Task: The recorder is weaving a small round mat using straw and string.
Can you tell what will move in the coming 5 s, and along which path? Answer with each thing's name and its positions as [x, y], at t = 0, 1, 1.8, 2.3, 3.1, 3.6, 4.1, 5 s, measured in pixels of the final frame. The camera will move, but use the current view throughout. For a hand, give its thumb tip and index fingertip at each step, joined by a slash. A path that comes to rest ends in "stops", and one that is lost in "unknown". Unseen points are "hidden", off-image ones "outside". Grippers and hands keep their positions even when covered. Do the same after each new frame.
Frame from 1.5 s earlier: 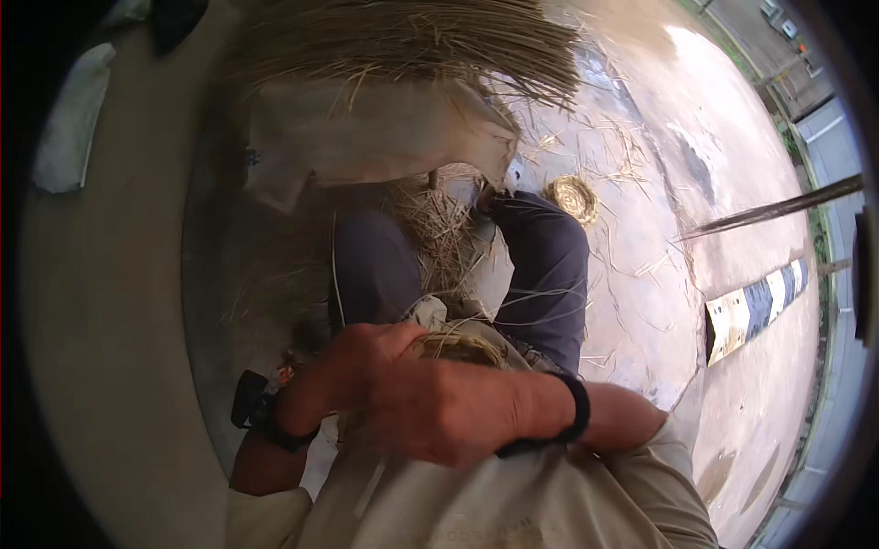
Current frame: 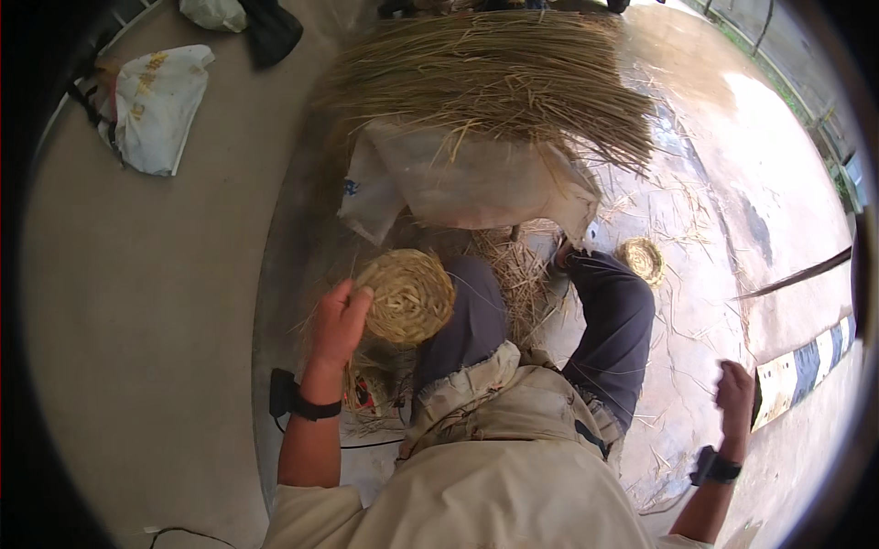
small round woven straw mat: [404, 296] [499, 347] [503, 372] [515, 374] [325, 323] [523, 401] [527, 399] [535, 402]
thin white string: [618, 373] hidden hidden hidden [593, 373] hidden hidden hidden
left hand: [366, 288]/[373, 289] [468, 347]/[463, 338] [486, 375]/[477, 366] [498, 389]/[493, 374] [303, 320]/[298, 310] [500, 384]/[528, 350] [512, 376]/[537, 355] [508, 382]/[511, 370]
right hand: [726, 367]/[719, 365] [506, 385]/[503, 380] [521, 359]/[524, 349] [521, 332]/[507, 322] [801, 362]/[798, 371] [547, 365]/[533, 339] [598, 310]/[571, 326] [590, 312]/[578, 313]

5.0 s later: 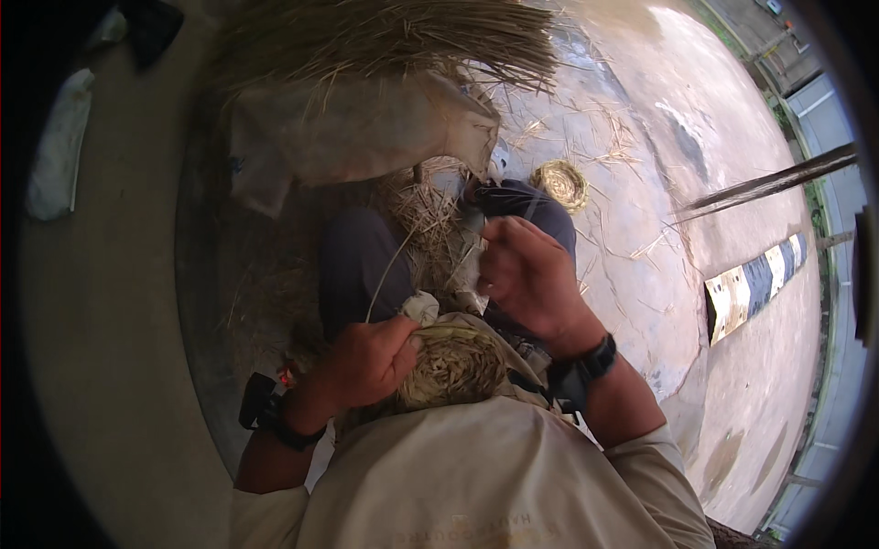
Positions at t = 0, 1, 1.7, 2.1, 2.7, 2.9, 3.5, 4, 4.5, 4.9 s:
small round woven straw mat: [450, 362] [310, 272] [395, 307] [414, 311] [411, 316] [429, 314] [448, 353] [240, 284] [288, 321] [441, 366]
metal needle: hidden hidden hidden hidden hidden [366, 285] hidden hidden hidden [446, 275]
thin white string: hidden [540, 262] [525, 296] hidden hidden hidden hidden [437, 277] [490, 274] [542, 271]
left hand: [414, 346]/[416, 331] [281, 272]/[280, 280] [356, 308]/[351, 308] [370, 312]/[367, 306] [379, 326]/[367, 318] [391, 337]/[383, 327] [430, 370]/[421, 354] [215, 288]/[205, 288] [254, 319]/[245, 316] [408, 350]/[421, 313]
right hand: [489, 252]/[474, 256] [676, 282]/[669, 260] [437, 354]/[427, 341] [430, 360]/[425, 346] [424, 357]/[430, 355] [418, 352]/[420, 345] [417, 287]/[415, 270] [637, 282]/[631, 270] [746, 275]/[740, 277] [460, 315]/[440, 300]

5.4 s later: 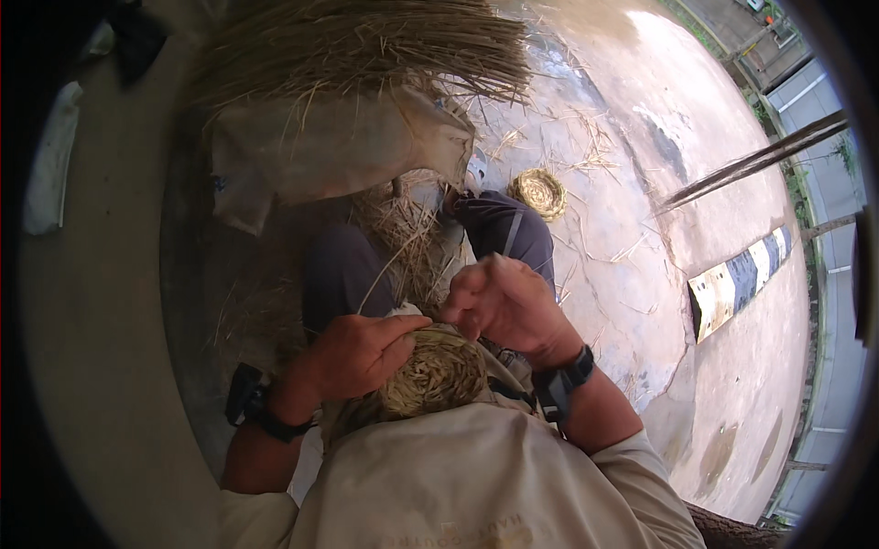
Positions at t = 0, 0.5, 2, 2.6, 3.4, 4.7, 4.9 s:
small round woven straw mat: [431, 373] [425, 370] [489, 337] [493, 332] [487, 333] [483, 329] [482, 326]
small bunch of straw stalks: hidden hidden hidden hidden [419, 7] [403, 60] [359, 11]
left hand: [412, 346]/[426, 319] [378, 341]/[377, 321] [409, 28]/[409, 20] [399, 22]/[401, 17] [409, 13]/outside [398, 56]/[422, 42] [340, 12]/outside
right hand: [488, 255]/[460, 281] [420, 337]/[423, 324] [489, 312]/[492, 311] [492, 310]/[496, 310] [487, 307]/[493, 309] [486, 300]/[494, 305] [485, 299]/[493, 301]

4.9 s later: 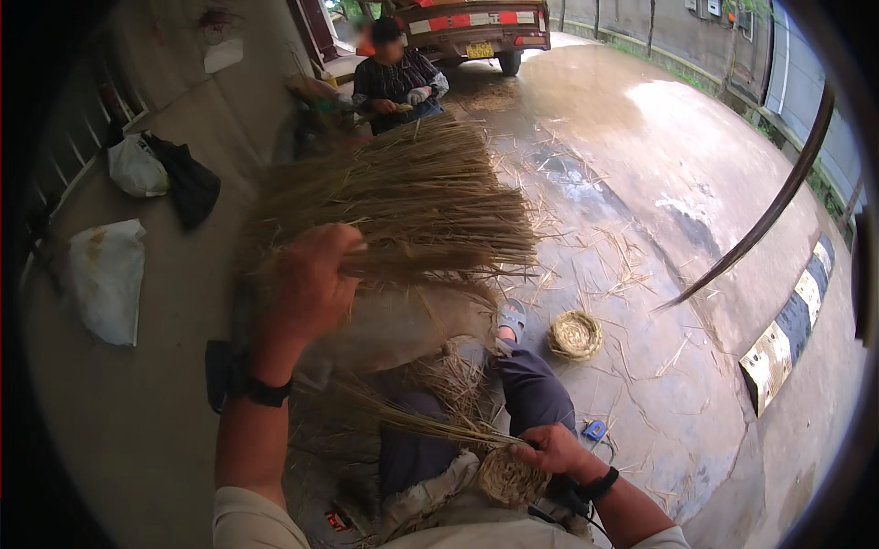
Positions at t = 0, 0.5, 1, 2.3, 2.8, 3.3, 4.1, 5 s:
small round woven straw mat: [514, 474] [487, 479] [506, 505] [494, 507] [497, 506] [492, 506] [487, 508] [484, 511]
small bunch of straw stalks: [364, 261] [372, 468] [443, 494] [418, 501] [417, 500] [405, 474] [397, 481] [389, 485]
left hand: [351, 261]/[357, 243] [365, 472]/[359, 461] [437, 501]/[437, 481] [466, 504]/[466, 478] [470, 504]/[468, 475] [452, 480]/[446, 464] [460, 485]/[458, 471] [460, 496]/[456, 470]
right hand: [514, 452]/[525, 451] [498, 455]/[510, 453] [520, 482]/[529, 474] [489, 473]/[494, 461] [490, 469]/[501, 466] [490, 463]/[501, 465] [480, 472]/[488, 478] [485, 484]/[487, 481]

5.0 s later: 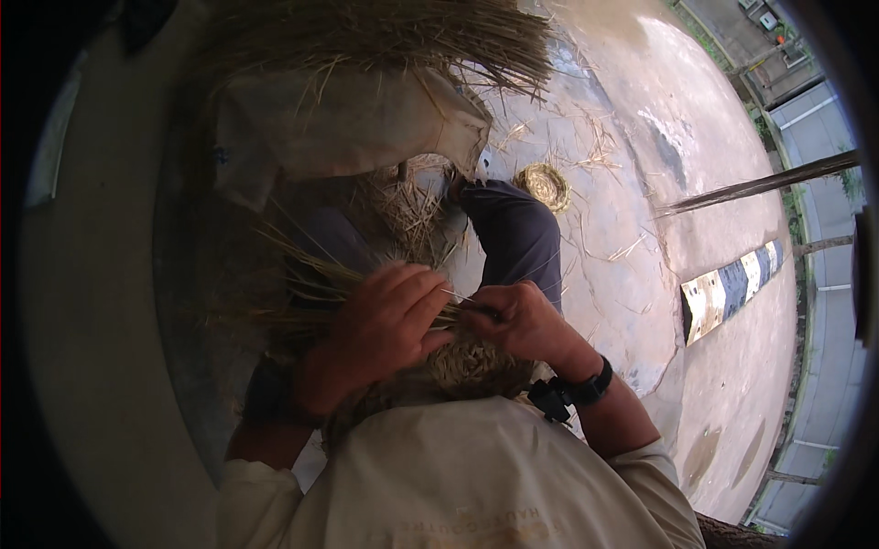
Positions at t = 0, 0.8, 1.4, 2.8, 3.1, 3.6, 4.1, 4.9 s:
small round woven straw mat: [474, 357] [489, 357] [487, 347] [406, 299] [420, 308] [421, 295] [430, 310] [425, 338]
metal needle: [457, 295] [448, 361] [438, 420] [415, 329] [411, 322] [396, 299] [381, 277] hidden
thin white string: hidden hidden [535, 275] hidden [539, 317] [537, 316] [532, 317] hidden
left hand: [446, 334]/[449, 293] [467, 333]/[452, 325] [466, 332]/[456, 321] [363, 298]/[356, 286] [377, 305]/[373, 294] [388, 316]/[380, 304] [386, 322]/[376, 310] [389, 343]/[379, 327]
right hand: [472, 321]/[473, 317] [517, 294]/[510, 290] [463, 419]/[434, 405] [455, 360]/[444, 345] [439, 350]/[429, 334] [424, 343]/[419, 329] [422, 357]/[421, 347] [477, 253]/[447, 251]

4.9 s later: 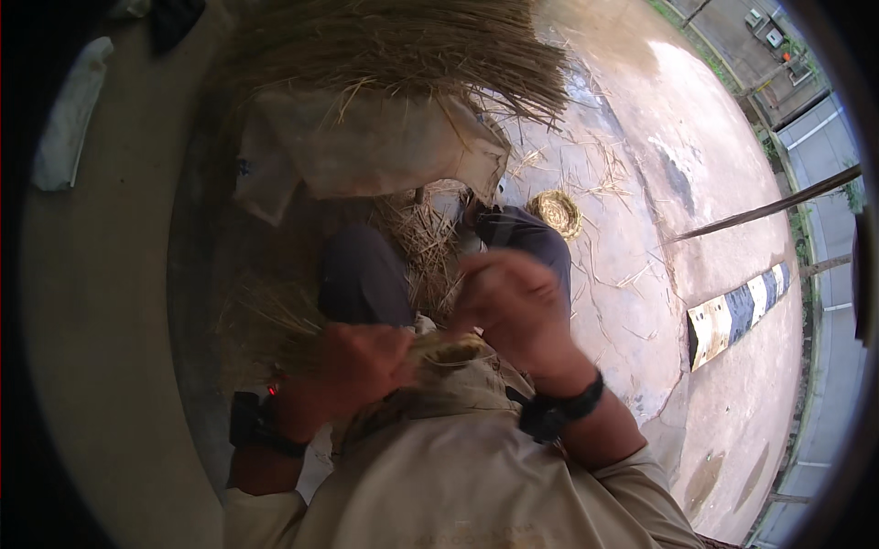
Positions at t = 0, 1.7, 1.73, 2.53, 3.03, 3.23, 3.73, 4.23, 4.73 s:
small round woven straw mat: [442, 354] [440, 377] [437, 378] [423, 390] [435, 349] [391, 327] [223, 272] [385, 312] [432, 324]
thin white string: hidden hidden hidden [540, 307] [522, 316] [525, 299] [457, 327] [483, 327] [542, 326]
left hand: [407, 357]/[399, 342] [418, 350]/[431, 327] [416, 351]/[429, 328] [410, 354]/[415, 336] [398, 348]/[386, 345] [355, 316]/[347, 320] [186, 281]/[184, 287] [343, 312]/[337, 301] [385, 326]/[378, 316]
right hand: [499, 275]/[471, 273] [467, 297]/[462, 312] [455, 312]/[456, 324] [405, 367]/[393, 351] [436, 419]/[415, 414] [598, 290]/[583, 273] [724, 307]/[721, 297] [488, 379]/[473, 363] [446, 371]/[439, 355]

